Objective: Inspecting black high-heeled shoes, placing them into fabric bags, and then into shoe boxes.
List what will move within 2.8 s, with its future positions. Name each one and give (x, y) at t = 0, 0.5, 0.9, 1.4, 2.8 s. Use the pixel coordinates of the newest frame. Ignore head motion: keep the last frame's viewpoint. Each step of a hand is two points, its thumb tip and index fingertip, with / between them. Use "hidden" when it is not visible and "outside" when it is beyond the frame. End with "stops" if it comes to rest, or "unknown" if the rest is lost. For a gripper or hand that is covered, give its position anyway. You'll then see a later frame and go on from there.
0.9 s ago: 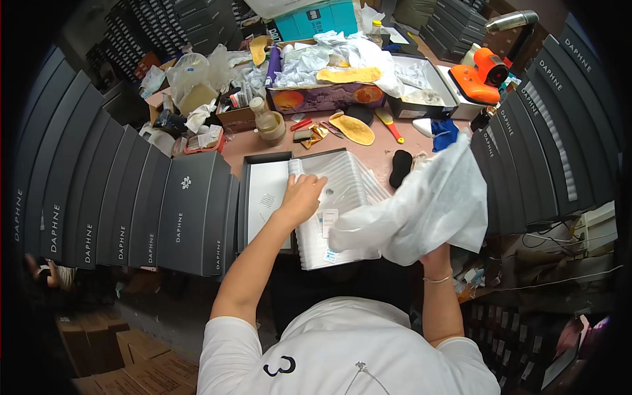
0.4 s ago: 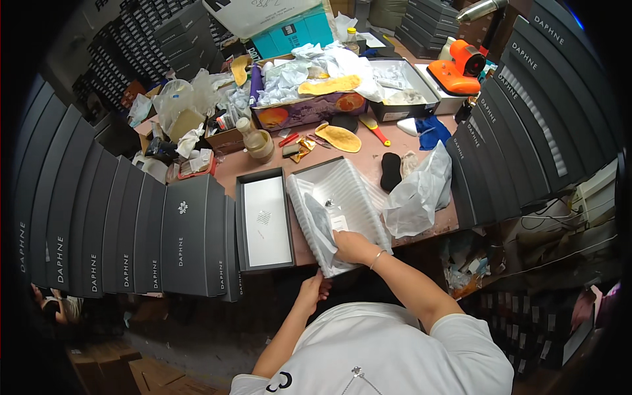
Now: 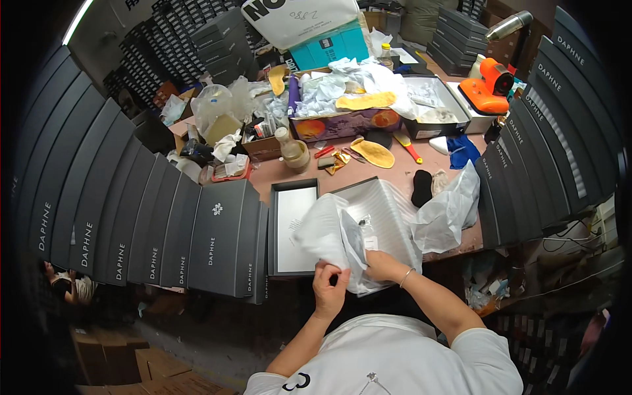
shoe in white fabric bag: (446, 212) (449, 211) (472, 200) (288, 277) (356, 232)
white striped wrapping sheet: (341, 229) (374, 235) (390, 239) (386, 234) (366, 238)
left hand: (351, 270)/(345, 272) (357, 253)/(354, 230) (375, 202)/(380, 201) (310, 253)/(322, 244) (325, 263)/(315, 258)
right hand: (363, 269)/(362, 256) (437, 232)/(444, 199) (492, 167)/(483, 150) (345, 340)/(324, 340) (362, 232)/(371, 196)

